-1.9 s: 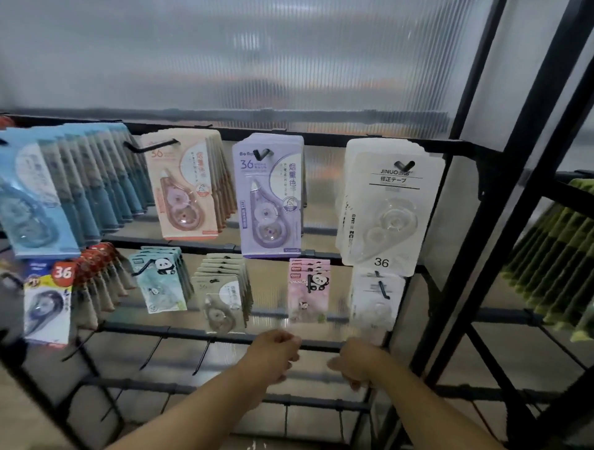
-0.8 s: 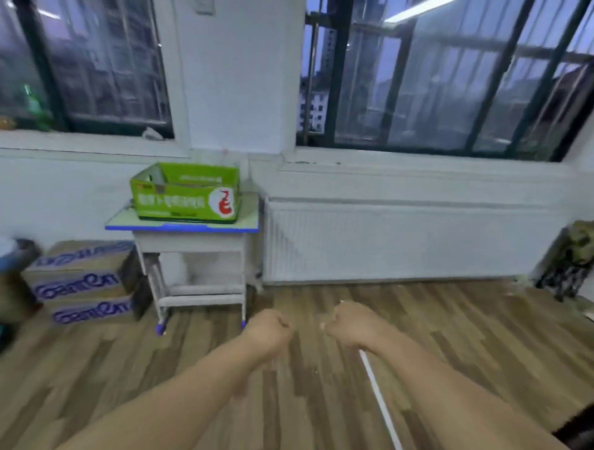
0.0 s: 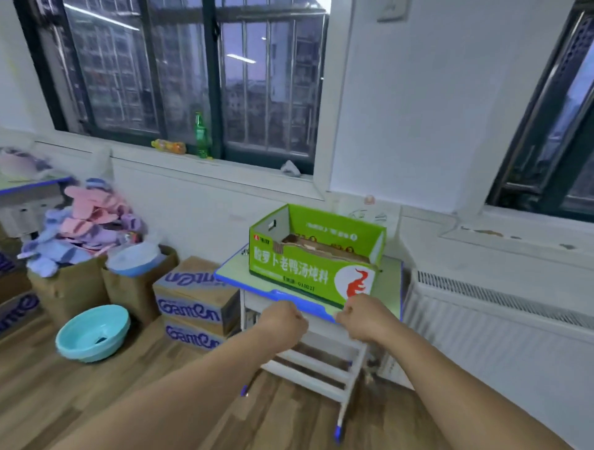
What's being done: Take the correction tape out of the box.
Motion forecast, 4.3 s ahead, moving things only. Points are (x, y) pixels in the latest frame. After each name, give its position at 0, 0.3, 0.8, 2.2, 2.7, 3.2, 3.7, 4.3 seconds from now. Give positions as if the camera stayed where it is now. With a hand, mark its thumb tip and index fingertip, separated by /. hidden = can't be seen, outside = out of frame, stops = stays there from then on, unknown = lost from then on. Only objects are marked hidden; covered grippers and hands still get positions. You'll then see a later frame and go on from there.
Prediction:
blue, red and yellow correction tape pack: hidden (300, 247) (300, 247) (315, 221) (293, 203) (300, 200) (333, 193) (373, 239)
white correction tape pack: hidden hidden (298, 233) (295, 238) (297, 264) (319, 246) (369, 220) (435, 311)
left hand: (300, 320)/(297, 332) (288, 249)/(282, 248) (289, 226)/(287, 225) (304, 230)/(296, 233) (287, 205)/(289, 212) (291, 200)/(294, 203) (328, 192)/(330, 197) (385, 238)/(376, 252)
right hand: (335, 314)/(351, 327) (324, 245)/(331, 258) (316, 227)/(320, 233) (322, 241)/(320, 237) (306, 262)/(306, 258) (324, 240)/(324, 238) (378, 214)/(374, 216) (448, 305)/(425, 299)

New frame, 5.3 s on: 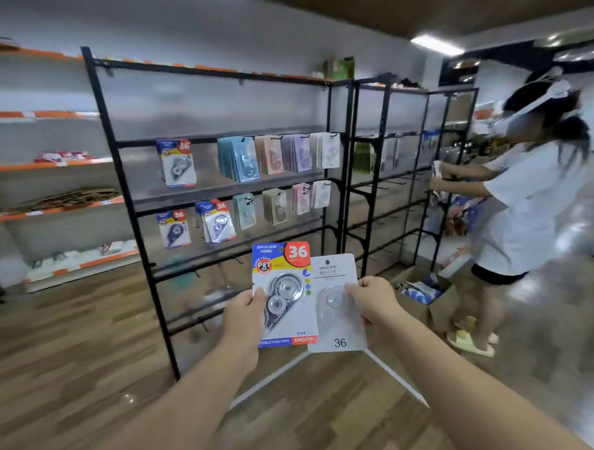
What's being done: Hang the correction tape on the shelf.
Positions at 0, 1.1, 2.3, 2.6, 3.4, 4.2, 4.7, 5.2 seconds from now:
blue, red and yellow correction tape pack: (285, 294) (351, 189) (328, 179) (329, 177) (308, 194) (243, 216) (225, 220) (194, 170)
white correction tape pack: (335, 303) (365, 200) (336, 194) (333, 189) (334, 180) hidden hidden hidden
left hand: (262, 290)/(274, 299) (334, 198)/(341, 202) (312, 189)/(317, 189) (313, 187)/(317, 189) (290, 205)/(294, 207) (222, 232)/(230, 233) (206, 237)/(212, 239) (181, 181)/(185, 185)
right hand: (351, 287)/(358, 292) (368, 197)/(369, 200) (338, 192)/(337, 196) (334, 189)/(338, 194) (299, 203)/(298, 203) (239, 224)/(240, 226) (221, 228)/(224, 228) (197, 173)/(198, 176)

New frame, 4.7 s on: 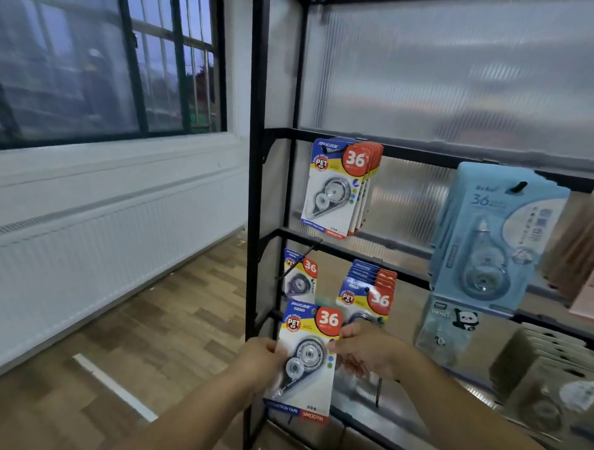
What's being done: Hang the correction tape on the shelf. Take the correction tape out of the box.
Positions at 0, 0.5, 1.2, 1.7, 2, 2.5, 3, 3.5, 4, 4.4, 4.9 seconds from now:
blue, red and yellow correction tape pack: (305, 360) (319, 240) (338, 214) (344, 198) (346, 194) stops
left hand: (284, 343)/(285, 360) (289, 224)/(291, 236) (299, 196)/(305, 203) (269, 198)/(274, 204) (253, 224)/(256, 231) (152, 291)/(154, 300) outside unknown
right hand: (324, 348)/(331, 353) (326, 221)/(324, 229) (344, 181)/(342, 199) (350, 178)/(352, 202) (330, 212)/(321, 238) (200, 276)/(203, 305) outside unknown

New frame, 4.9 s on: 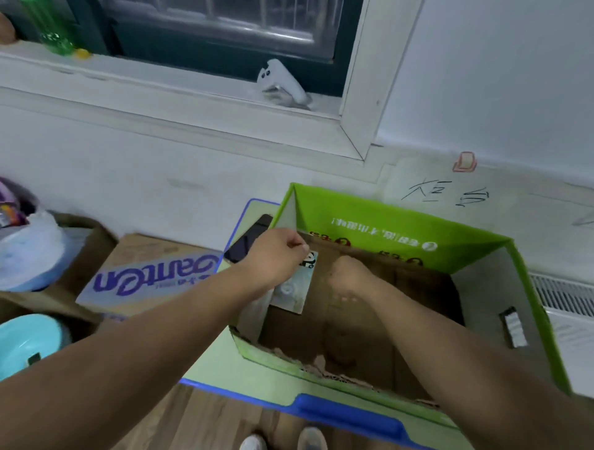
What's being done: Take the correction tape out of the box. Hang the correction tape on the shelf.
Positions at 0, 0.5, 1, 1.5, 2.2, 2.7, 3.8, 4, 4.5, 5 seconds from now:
light blue panda correction tape pack: (295, 282) (293, 275) (360, 242) (464, 251) hidden hidden hidden hidden hidden hidden
left hand: (305, 244)/(306, 253) (300, 248)/(304, 254) (320, 255)/(321, 261) (412, 276)/(415, 288) outside unknown
right hand: (333, 280)/(336, 291) (287, 278)/(287, 281) (368, 252)/(371, 251) (512, 234)/(503, 238) unknown

